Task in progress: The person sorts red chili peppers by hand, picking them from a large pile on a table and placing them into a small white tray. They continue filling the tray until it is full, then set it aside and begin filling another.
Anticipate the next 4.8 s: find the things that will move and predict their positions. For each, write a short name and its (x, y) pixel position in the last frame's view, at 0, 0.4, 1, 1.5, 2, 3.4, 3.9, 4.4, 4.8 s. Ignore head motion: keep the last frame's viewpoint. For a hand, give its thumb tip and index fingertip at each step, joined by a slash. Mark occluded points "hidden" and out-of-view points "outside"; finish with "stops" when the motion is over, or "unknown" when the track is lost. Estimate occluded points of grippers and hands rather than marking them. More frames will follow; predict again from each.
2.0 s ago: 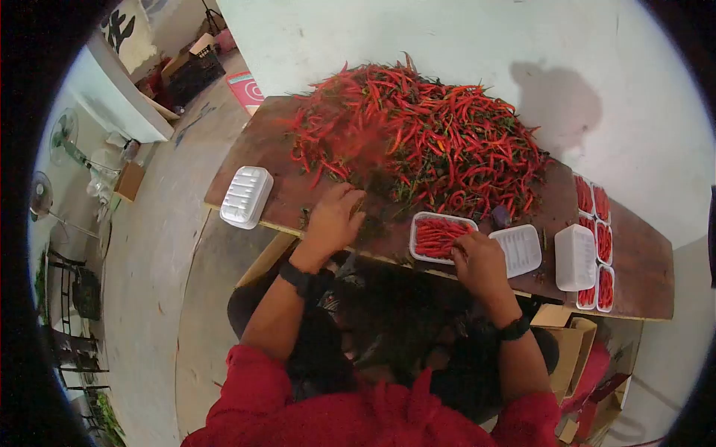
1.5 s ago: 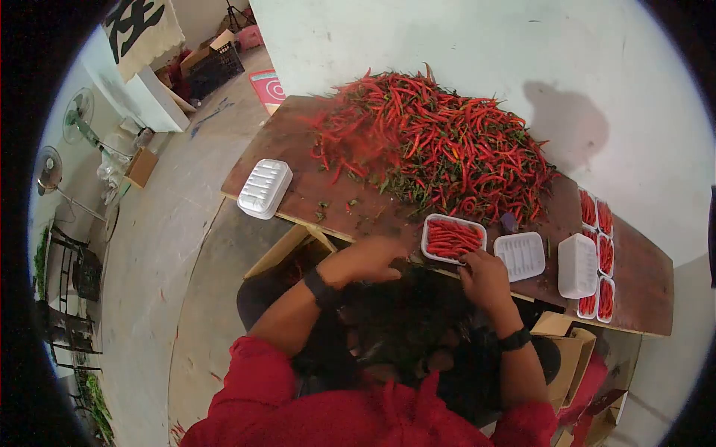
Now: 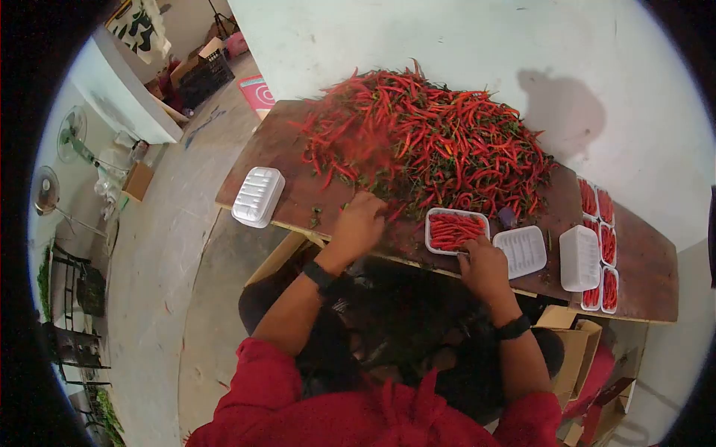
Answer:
red chili pepper: hidden hidden (441, 258) (432, 278) (439, 270) (465, 228) stops
left hand: (378, 219)/(383, 209) (386, 224)/(382, 216) (431, 271)/(432, 257) (425, 278)/(421, 270) (434, 275)/(435, 261) (442, 243)/(442, 235) (446, 243)/(448, 234) (450, 242)/(457, 227) (450, 245)/(458, 229)
right hand: (463, 259)/(466, 250) (459, 259)/(464, 250) (449, 256)/(448, 252) (435, 281)/(436, 271) (445, 273)/(449, 266) (481, 238)/(484, 227) (479, 236)/(478, 227) stops

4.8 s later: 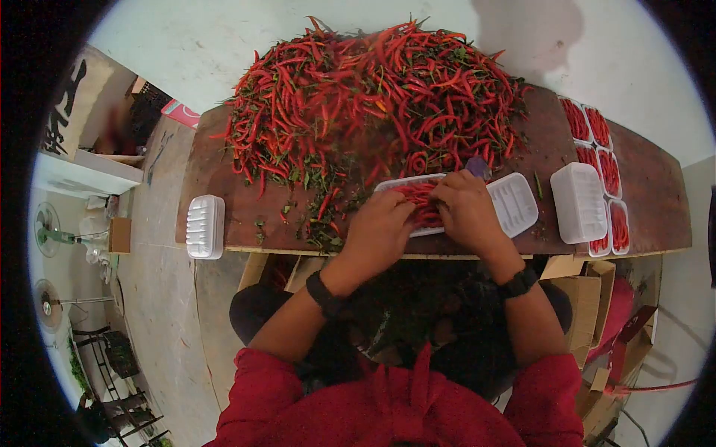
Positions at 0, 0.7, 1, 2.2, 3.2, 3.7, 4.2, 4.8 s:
red chili pepper: (324, 205) (325, 206) (326, 205) (399, 274) (382, 233) (406, 230) (425, 210) (418, 197)
left hand: (407, 227)/(412, 205) (323, 209)/(312, 204) (321, 215)/(311, 207) (393, 280)/(394, 275) (379, 247)/(383, 233) (392, 246)/(391, 233) (416, 222)/(419, 206) (399, 212)/(398, 201)
right hand: (444, 203)/(437, 195) (445, 208)/(442, 201) (433, 223)/(428, 214) (403, 285)/(401, 276) (396, 265)/(401, 257) (417, 232)/(418, 227) (425, 224)/(426, 217) (445, 210)/(443, 198)

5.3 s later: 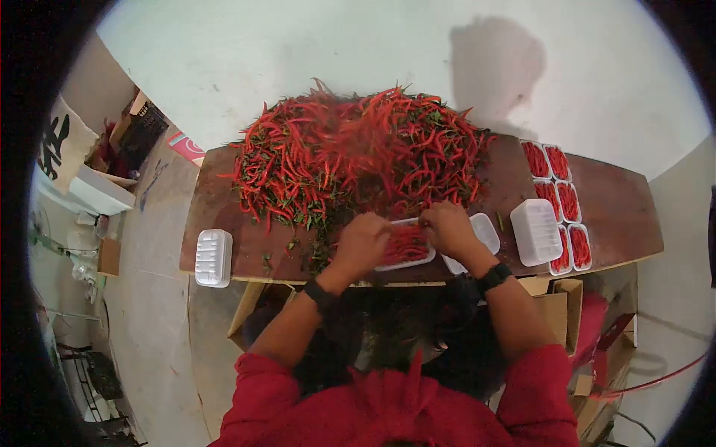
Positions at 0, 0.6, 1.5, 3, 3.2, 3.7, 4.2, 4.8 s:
red chili pepper: hidden hidden hidden (338, 251) (350, 257) (377, 267) (380, 271) (268, 270)
left hand: (387, 235)/(388, 229) (388, 239)/(391, 231) (390, 240)/(394, 231) (333, 257)/(334, 250) (350, 261)/(345, 258) (374, 262)/(373, 267) (374, 265)/(376, 263) (269, 266)/(270, 256)
right hand: (428, 229)/(426, 224) (423, 233)/(422, 229) (423, 236)/(420, 229) (387, 264)/(389, 258) (378, 271)/(378, 263) (375, 282)/(377, 283) (390, 286)/(394, 285) (386, 284)/(387, 277)

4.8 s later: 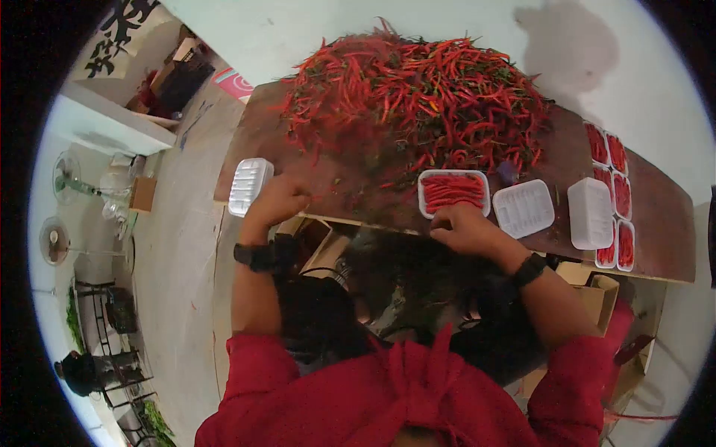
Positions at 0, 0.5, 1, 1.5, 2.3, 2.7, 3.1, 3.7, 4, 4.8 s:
red chili pepper: hidden hidden (394, 182) (415, 214) (423, 225) (427, 226) (430, 226) hidden hidden hidden
small red chili pepper: hidden hidden hidden hidden (383, 182) (383, 182) (388, 192) (423, 217) (420, 213) hidden
left hand: (310, 198)/(313, 187) (390, 196)/(391, 183) (390, 186)/(387, 178) (401, 214)/(404, 209) (391, 216)/(395, 210) (376, 179)/(377, 170) (383, 196)/(383, 188) (418, 222)/(419, 214) (417, 220)/(416, 213) (309, 216)/(309, 207)
right hand: (434, 233)/(436, 228) (438, 231)/(441, 225) (445, 223)/(444, 216) (435, 217)/(432, 207) (423, 243)/(428, 227) (432, 231)/(429, 229) (436, 230)/(432, 232) (427, 220)/(425, 228) (425, 221)/(423, 227) (418, 256)/(421, 257)

